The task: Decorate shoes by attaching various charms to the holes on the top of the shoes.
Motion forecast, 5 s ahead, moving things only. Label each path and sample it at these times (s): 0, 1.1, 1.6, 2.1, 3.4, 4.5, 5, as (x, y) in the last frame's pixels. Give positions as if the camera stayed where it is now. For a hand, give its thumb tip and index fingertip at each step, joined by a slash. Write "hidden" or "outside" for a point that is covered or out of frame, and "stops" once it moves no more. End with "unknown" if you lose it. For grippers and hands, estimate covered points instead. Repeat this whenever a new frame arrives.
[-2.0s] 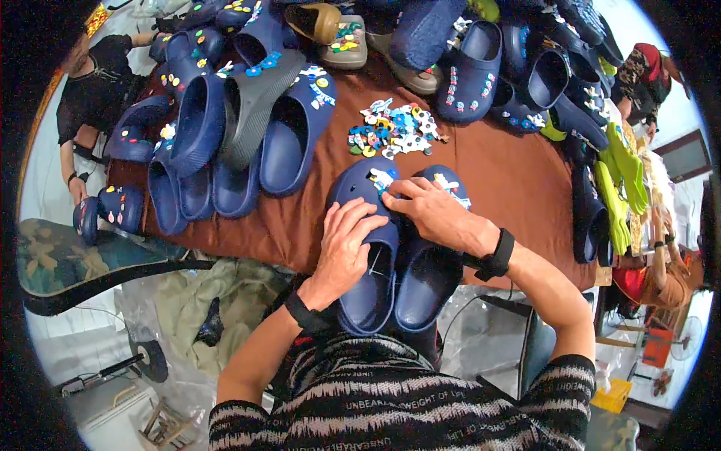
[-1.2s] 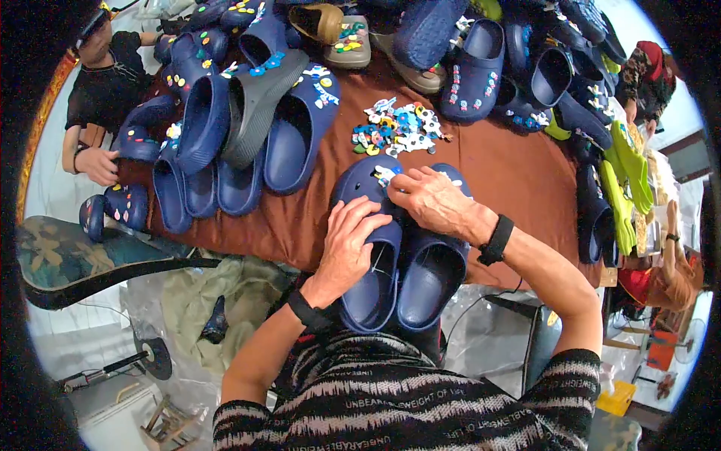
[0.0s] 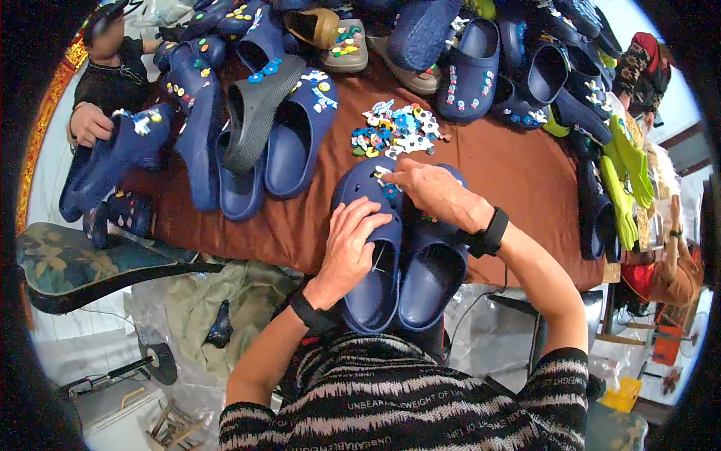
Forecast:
blue and white lettering charm: hidden hidden hidden hidden (388, 191) (384, 208) (388, 205)
left hand: (363, 243)/(385, 218) outside outside outside (380, 267)/(384, 214) (357, 245)/(370, 216) (358, 244)/(371, 215)
right hand: (408, 187)/(385, 177) (430, 134)/(418, 123) (412, 129)/(402, 117) (386, 113)/(384, 103) (398, 192)/(399, 194) (394, 211)/(407, 200) (433, 149)/(438, 145)

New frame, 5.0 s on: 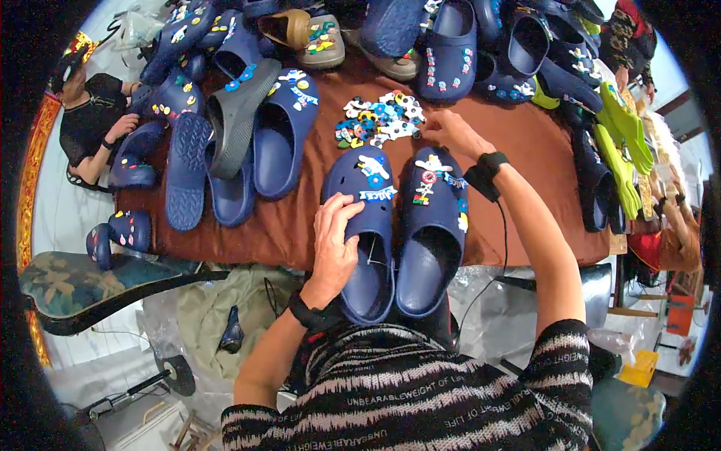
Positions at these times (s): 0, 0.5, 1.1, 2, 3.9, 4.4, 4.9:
small dark round charm: (417, 135) (418, 130) (399, 158) (392, 181) (384, 180) hidden hidden
right hand: (419, 134)/(425, 129) (420, 140)/(419, 133) (400, 158)/(399, 160) (401, 188)/(404, 180) (388, 179)/(394, 180) (384, 138)/(387, 137) (385, 138)/(376, 131)

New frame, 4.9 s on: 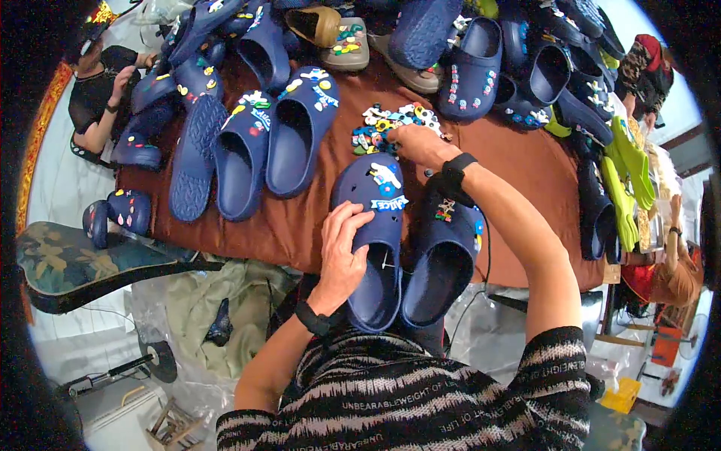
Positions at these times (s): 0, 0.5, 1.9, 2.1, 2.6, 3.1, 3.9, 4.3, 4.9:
small white charm: hidden (410, 153) (390, 219) (391, 220) (398, 217) stops
right hand: (400, 149)/(391, 141) (407, 160)/(408, 160) (390, 221)/(408, 222) (389, 224)/(412, 216) (417, 163)/(425, 172) (424, 178)/(424, 162) (400, 129)/(391, 126) (378, 141)/(377, 135) (386, 133)/(386, 139)

